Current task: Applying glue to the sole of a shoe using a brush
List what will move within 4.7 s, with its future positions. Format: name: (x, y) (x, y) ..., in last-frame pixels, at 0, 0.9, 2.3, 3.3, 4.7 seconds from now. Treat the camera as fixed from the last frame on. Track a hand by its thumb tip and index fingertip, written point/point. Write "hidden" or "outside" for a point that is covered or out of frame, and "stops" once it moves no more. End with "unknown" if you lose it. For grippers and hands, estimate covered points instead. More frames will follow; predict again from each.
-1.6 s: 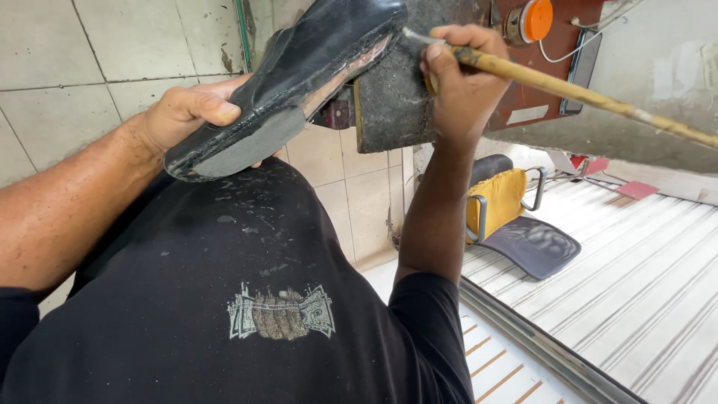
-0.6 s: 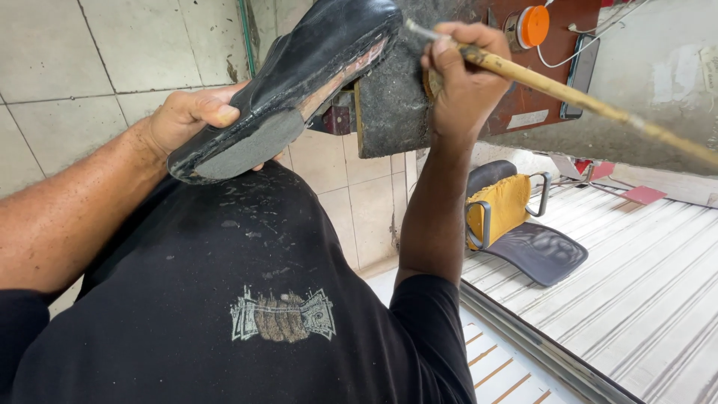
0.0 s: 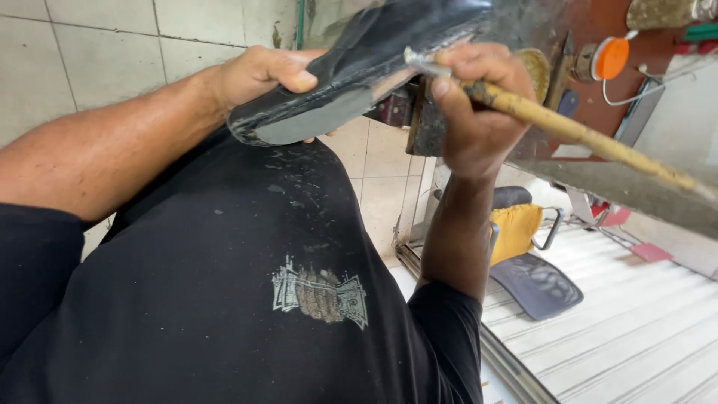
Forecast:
black leather shoe: (359, 70) (354, 80) (282, 47) outside (269, 5)
long wooden-handled brush: (567, 128) (558, 246) (482, 158) (382, 24) (489, 49)
left hand: (311, 86)/(364, 81) (324, 85)/(361, 71) (277, 16)/(301, 64) outside (256, 16)/outside
right hand: (440, 78)/(453, 79) (401, 164)/(414, 186) (385, 113)/(386, 118) outside (335, 9)/(353, 7)

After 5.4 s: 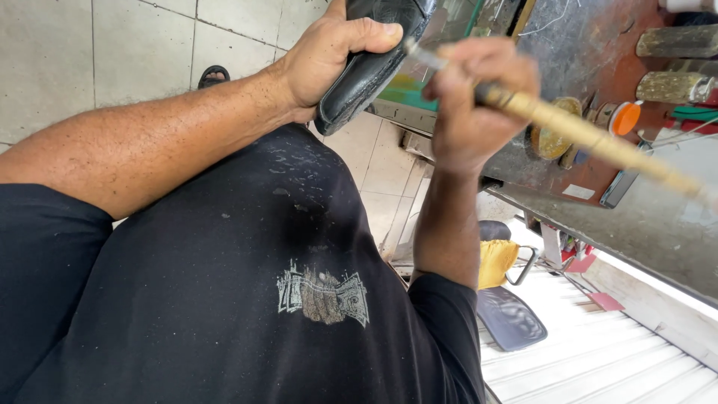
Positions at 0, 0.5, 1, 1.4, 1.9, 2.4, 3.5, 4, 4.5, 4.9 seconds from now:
black leather shoe: (387, 28) (384, 45) (365, 38) (363, 32) (359, 31) (364, 38) (427, 69) (437, 68) (474, 79) (475, 86)
long wooden-handled brush: (572, 126) (590, 105) (522, 148) (527, 182) (525, 178) (534, 157) (661, 207) (650, 172) (628, 193) (620, 174)
left hand: (393, 33)/(388, 16) (384, 63)/(393, 33) (381, 11)/(368, 38) (372, 0)/(374, 36) outside/(375, 24) outside/(379, 27) (477, 71)/(482, 111) (496, 66)/(503, 112) (438, 43)/(474, 84) (443, 52)/(477, 92)
right hand: (442, 74)/(447, 93) (474, 61)/(497, 64) (383, 113)/(400, 118) (380, 112)/(392, 125) (381, 108)/(391, 118) (399, 90)/(408, 105) (594, 151)/(604, 150) (562, 127)/(564, 135) (573, 153)/(580, 155) (528, 108)/(531, 127)

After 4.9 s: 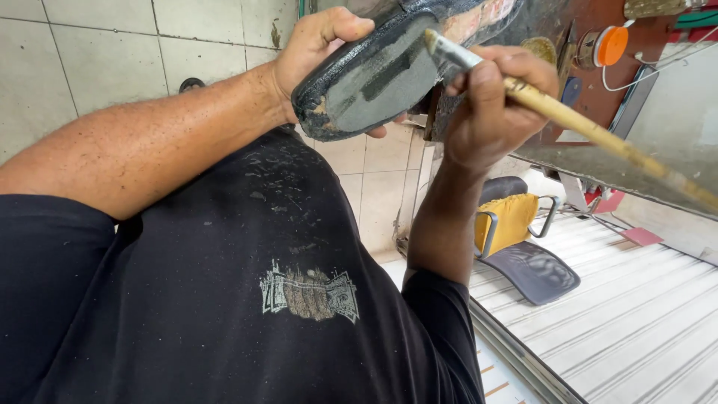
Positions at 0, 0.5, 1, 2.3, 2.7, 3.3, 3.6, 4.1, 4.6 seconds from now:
black leather shoe: (409, 56) (411, 56) (416, 51) (363, 32) (385, 6) outside outside (330, 86) (308, 89)
long wooden-handled brush: (578, 125) (589, 118) (553, 146) (657, 113) (655, 114) (684, 68) (675, 76) (524, 150) (505, 176)
left hand: (364, 28)/(416, 62) (369, 30)/(415, 70) (385, 23)/(417, 66) outside (379, 37)/(356, 13) (396, 39)/outside (389, 29)/outside (309, 43)/(352, 27) (281, 47)/(320, 15)
right hand: (469, 70)/(472, 91) (473, 59)/(476, 80) (426, 101)/(428, 134) (533, 83)/(544, 82) (557, 76)/(557, 83) (529, 3)/(555, 5) (536, 39)/(579, 36) (393, 83)/(421, 90) (386, 101)/(395, 140)

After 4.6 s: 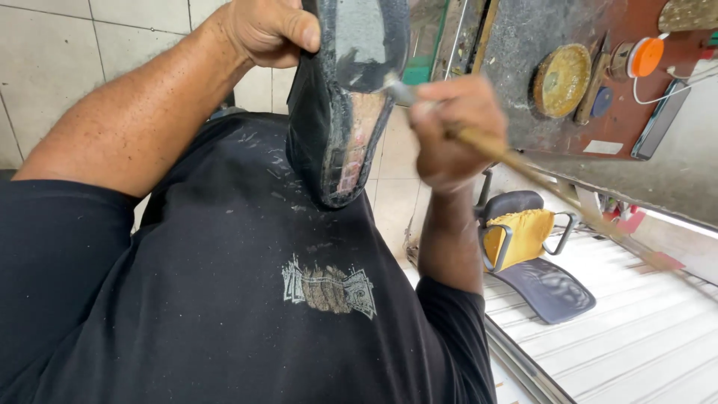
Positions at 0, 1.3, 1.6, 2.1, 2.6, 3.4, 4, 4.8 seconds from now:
black leather shoe: (346, 88) (285, 36) (317, 38) (380, 46) (343, 41) (337, 46) (335, 33) (331, 42)
long wooden-handled brush: (538, 180) (683, 131) (675, 130) (586, 133) (558, 100) (546, 102) (555, 94) (570, 74)
left hand: (324, 46)/(362, 18) (301, 86)/(296, 57) (342, 65)/(339, 19) (372, 64)/(395, 1) (355, 47)/outside (337, 75)/outside (339, 47)/outside (339, 79)/(344, 32)
right hand: (424, 101)/(428, 140) (562, 91)/(572, 95) (583, 92)/(587, 96) (516, 106)/(534, 104) (432, 72)/(459, 63) (401, 88)/(437, 75) (409, 82)/(448, 66) (424, 42)/(460, 35)

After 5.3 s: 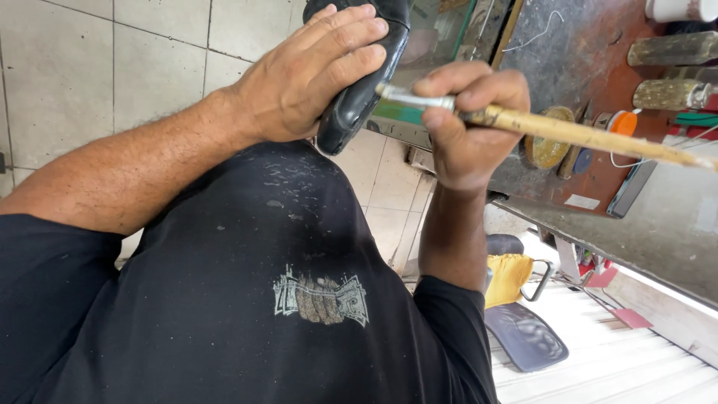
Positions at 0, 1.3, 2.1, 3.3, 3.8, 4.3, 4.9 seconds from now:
black leather shoe: (365, 67) (352, 75) (363, 85) (379, 62) (367, 64) (359, 61) (328, 52)
long wooden-handled brush: (555, 130) (543, 122) (566, 139) (578, 145) (569, 161) (530, 203) (531, 130)
left hand: (369, 95)/(380, 53) (341, 90)/(374, 43) (343, 142)/(366, 56) (388, 72)/(394, 30) (371, 76)/(377, 42) (352, 58)/(373, 31) (325, 78)/(339, 42)
right hand: (429, 107)/(465, 100) (416, 109)/(451, 101) (421, 114)/(459, 110) (452, 88)/(481, 98) (431, 105)/(459, 110) (389, 135)/(411, 146) (403, 71)/(441, 78)

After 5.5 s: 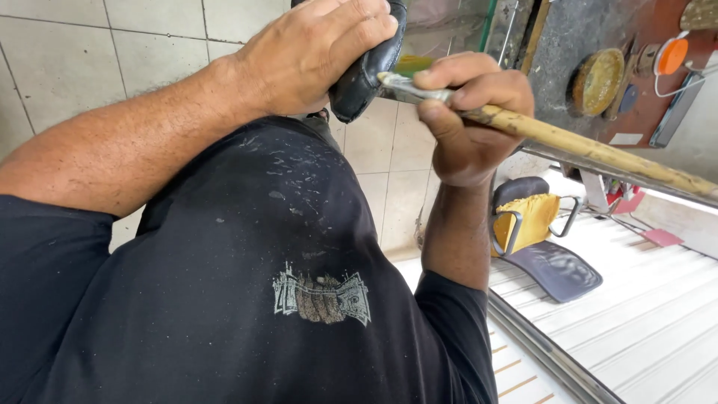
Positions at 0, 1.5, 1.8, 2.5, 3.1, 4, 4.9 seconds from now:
black leather shoe: (370, 54) (429, 44) (381, 48) (409, 59) (484, 85) (490, 91) (386, 79)
long wooden-handled brush: (567, 143) (649, 160) (695, 164) (698, 143) outside outside outside
left hand: (364, 57)/(393, 24) (420, 53)/(439, 17) (339, 14)/(353, 0) outside/(384, 12) (514, 39)/(527, 41) (531, 57)/(535, 54) (397, 15)/(388, 36)
right hand: (419, 106)/(450, 107) (512, 120)/(537, 123) (598, 104)/(625, 110) (636, 91)/(635, 100) (660, 60)/(678, 66) (676, 43)/(702, 56) (698, 68)/outside

